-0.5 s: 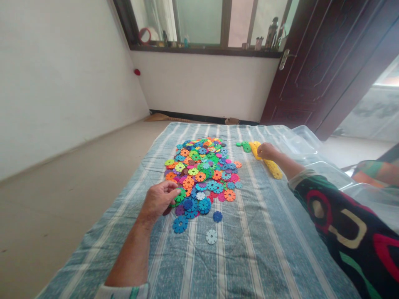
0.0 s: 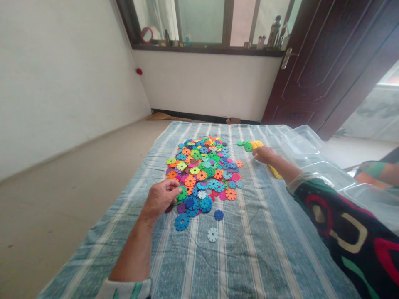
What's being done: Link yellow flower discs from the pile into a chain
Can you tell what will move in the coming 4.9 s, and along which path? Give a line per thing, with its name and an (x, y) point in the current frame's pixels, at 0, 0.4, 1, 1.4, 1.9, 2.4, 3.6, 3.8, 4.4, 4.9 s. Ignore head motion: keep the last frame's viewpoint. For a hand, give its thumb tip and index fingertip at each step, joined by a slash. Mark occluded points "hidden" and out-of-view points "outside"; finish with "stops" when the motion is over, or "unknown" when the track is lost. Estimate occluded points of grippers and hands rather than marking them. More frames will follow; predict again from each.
green flower disc: (181, 194) (181, 194) (181, 194) (181, 194) (186, 188) (209, 169) (242, 152) (247, 149) stops
left hand: (184, 189)/(180, 188) (184, 190)/(180, 188) (184, 190)/(180, 187) (184, 190)/(181, 187) (188, 190)/(186, 185) (183, 189)/(180, 190) (164, 194)/(159, 195) (163, 194)/(157, 195) (166, 199)/(163, 197) (169, 202)/(164, 203)
right hand: (257, 158)/(254, 156) (252, 159)/(250, 158) (204, 184)/(201, 178) (202, 184)/(202, 183) (189, 186)/(187, 187) (213, 168)/(211, 170) unknown

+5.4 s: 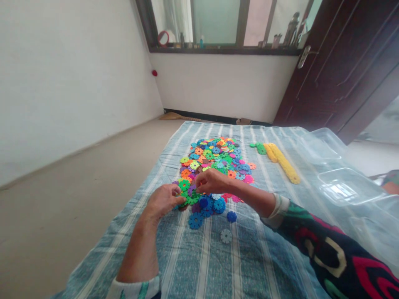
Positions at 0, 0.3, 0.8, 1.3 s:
green flower disc: (195, 184) (239, 152) (264, 152) hidden
right hand: (198, 191)/(198, 191) (240, 153)/(239, 155) (266, 150)/(263, 150) unknown

